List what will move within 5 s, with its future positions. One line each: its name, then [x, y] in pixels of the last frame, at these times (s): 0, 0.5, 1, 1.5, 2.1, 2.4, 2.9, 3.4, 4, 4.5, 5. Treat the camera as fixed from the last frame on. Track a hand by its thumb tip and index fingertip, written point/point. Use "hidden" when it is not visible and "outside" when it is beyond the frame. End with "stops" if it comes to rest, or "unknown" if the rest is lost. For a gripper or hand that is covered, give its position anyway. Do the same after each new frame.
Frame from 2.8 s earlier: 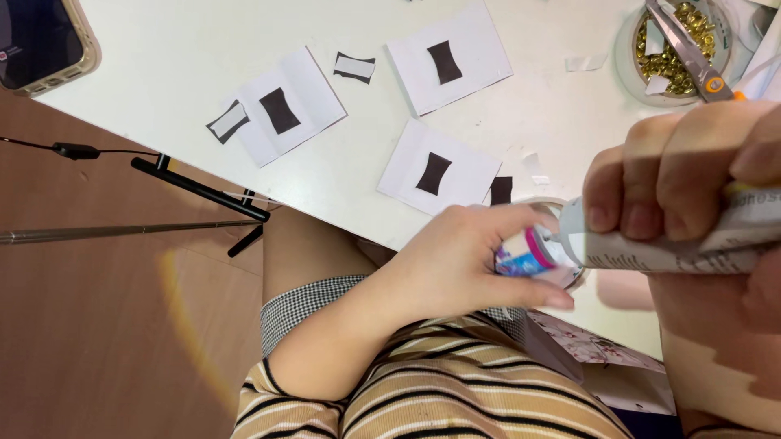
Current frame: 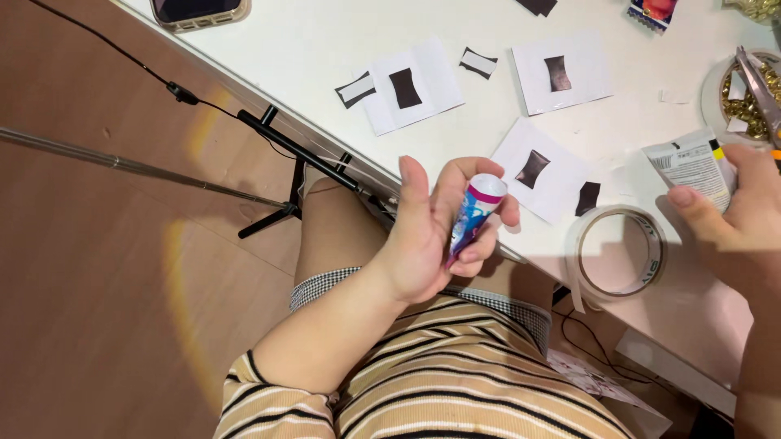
white glue tube: [702, 183] [740, 163] stops
rolled pink and blue printed paper wrapper: [473, 217] [500, 218] [522, 227] [526, 230] [533, 231] [525, 228] [554, 237] [541, 239] [516, 229] [516, 234] [524, 240]
left hand: [404, 160]/[498, 178] [441, 160]/[526, 190] [466, 169]/[550, 209] [476, 168]/[556, 210] [489, 175]/[556, 216] [477, 173]/[562, 204] [506, 222]/[569, 208] [488, 199]/[569, 202] [461, 167]/[562, 213] [461, 171]/[565, 205] [466, 174]/[571, 210]
right hand: [678, 189]/[704, 158] [626, 219]/[657, 178] [556, 237]/[529, 223] [561, 242]/[537, 229] [560, 229]/[552, 239] [604, 248]/[573, 236] [556, 255]/[562, 265] [568, 254]/[548, 268] [577, 303]/[549, 285] [575, 299]/[545, 279] [566, 272]/[547, 264]

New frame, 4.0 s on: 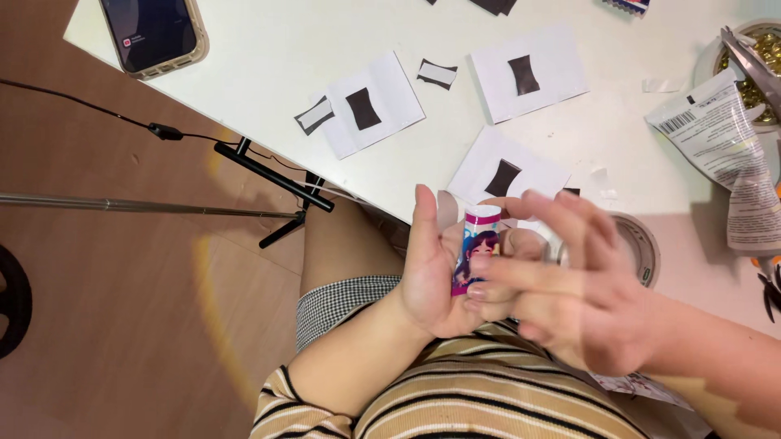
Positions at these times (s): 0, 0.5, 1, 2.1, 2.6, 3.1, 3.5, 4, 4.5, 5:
rolled pink and blue printed paper wrapper: [476, 250] [476, 255] [487, 260] [476, 254] [478, 254] [474, 255] [468, 252] [491, 263] [470, 269] [290, 160]
left hand: [421, 186]/[524, 231] [423, 191]/[530, 220] [426, 194]/[536, 225] [409, 207]/[519, 220] [407, 212]/[521, 223] [401, 210]/[520, 223] [396, 203]/[512, 212] [422, 203]/[533, 229] [423, 205]/[525, 236] [326, 186]/[306, 152]
right hand: [533, 330]/[514, 307] [530, 326]/[506, 302] [527, 294]/[514, 283] [512, 329]/[481, 303] [501, 393]/[473, 293] [502, 397]/[471, 306] [522, 331]/[507, 321] [499, 279]/[487, 281] [614, 219]/[597, 224] [558, 204]/[568, 200]

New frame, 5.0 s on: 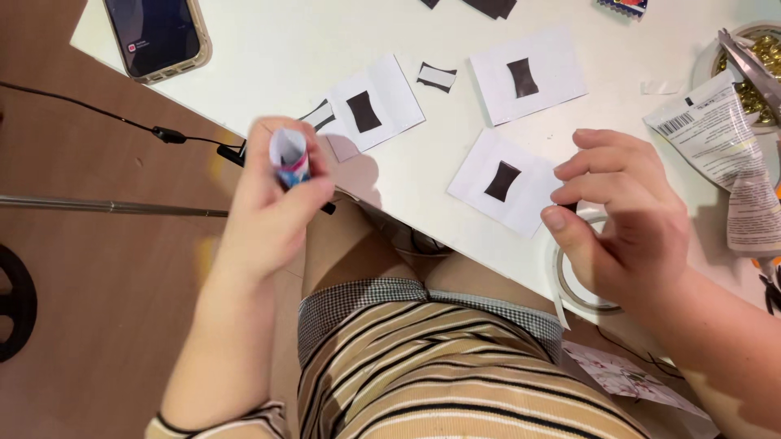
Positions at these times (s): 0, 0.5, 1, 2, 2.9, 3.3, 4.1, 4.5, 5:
rolled pink and blue printed paper wrapper: [290, 161] [287, 47] [282, 44] [274, 38] stops
small black cutout with white tape strip: [318, 116] [318, 116] [318, 116] [318, 116] [312, 114] [279, 118] [283, 124] stops
folded paper with black patch and printed back: [369, 109] [369, 109] [369, 109] [369, 109] [369, 109] [369, 109] [374, 145] [388, 216] [516, 240]
left hand: [326, 187]/[306, 153] [289, 63]/[278, 27] [330, 40]/[349, 41] outside/[618, 407] [308, 126]/[305, 118] [275, 122]/[267, 111] [378, 227]/[362, 162] [357, 228]/[375, 228] [499, 243]/[454, 143]
right hand: [556, 204]/[565, 200] [557, 202]/[572, 181] [694, 164]/[602, 159] outside/[465, 346] [467, 407]/[478, 379] [467, 405]/[477, 376] [466, 404]/[477, 377] [516, 336]/[519, 289] [561, 291]/[558, 273]

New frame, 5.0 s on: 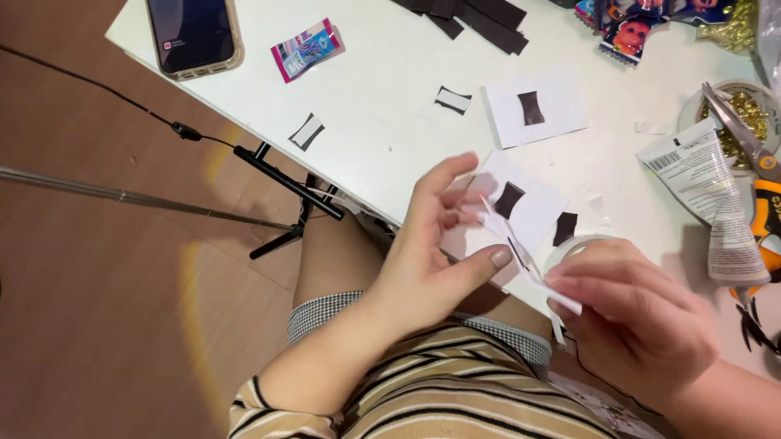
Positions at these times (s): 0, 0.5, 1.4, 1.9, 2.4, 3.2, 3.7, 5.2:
folded paper with black patch and printed back: [522, 254] [523, 251] [538, 249] [539, 251] [541, 250] [539, 254] [535, 249] [522, 250]
left hand: [505, 256]/[468, 161] [509, 260]/[490, 241] [520, 265]/[539, 234] [520, 260]/[549, 242] [512, 258]/[529, 235] [511, 279]/[510, 228] [502, 258]/[488, 222] [421, 222]/[404, 190]
right hand: [561, 303]/[560, 286] [564, 306]/[561, 296] [545, 276]/[560, 269] [554, 275]/[540, 254] [548, 272]/[532, 254] [553, 268]/[544, 256] [541, 273]/[543, 261] [533, 271]/[530, 261]

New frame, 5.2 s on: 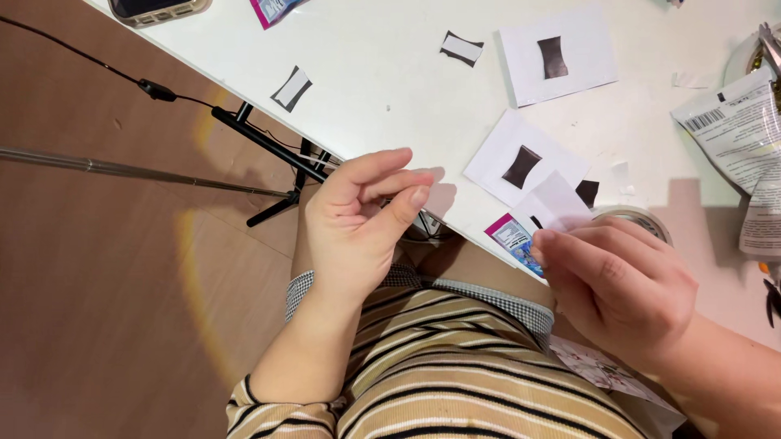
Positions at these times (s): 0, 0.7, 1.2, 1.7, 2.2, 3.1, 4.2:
left hand: [424, 194]/[405, 157] [351, 186]/[351, 218] [386, 188]/[388, 203] [521, 243]/[503, 228] [449, 181]/[456, 210] [495, 209]/[499, 214] [481, 206]/[488, 211]
right hand: [550, 249]/[548, 238] [553, 245]/[550, 229] [550, 245]/[554, 225] [542, 254]/[556, 233] [545, 253]/[560, 234] stops

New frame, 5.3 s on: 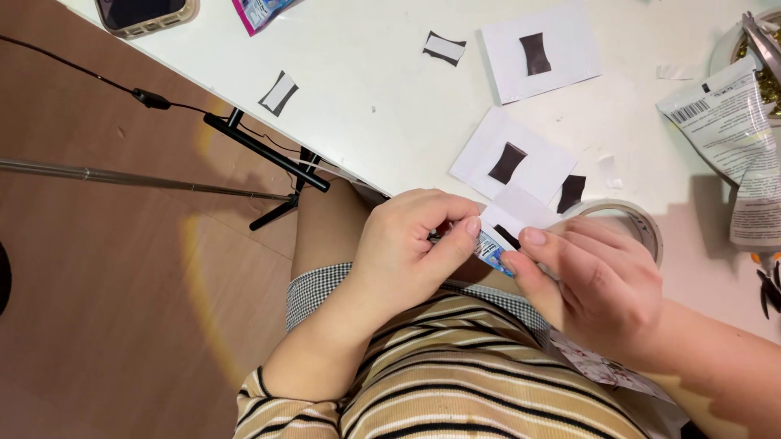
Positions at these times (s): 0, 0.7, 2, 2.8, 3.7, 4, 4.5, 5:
folded paper with black patch and printed back: [511, 232] [515, 228] [519, 204] [520, 200] [524, 195] [518, 200] [527, 196] [516, 202]
left hand: [477, 221]/[487, 221] [417, 194]/[420, 227] [481, 221]/[476, 220] [457, 227]/[481, 210] [473, 223]/[468, 216] [472, 209]/[473, 215] [463, 222]/[456, 223] [468, 210]/[469, 220]
right hand: [515, 258]/[536, 235] [522, 255]/[549, 233] [549, 229]/[572, 225] [552, 223]/[576, 218] [556, 222]/[580, 217] [549, 228]/[575, 223] [556, 225]/[582, 220] [547, 230]/[571, 226]

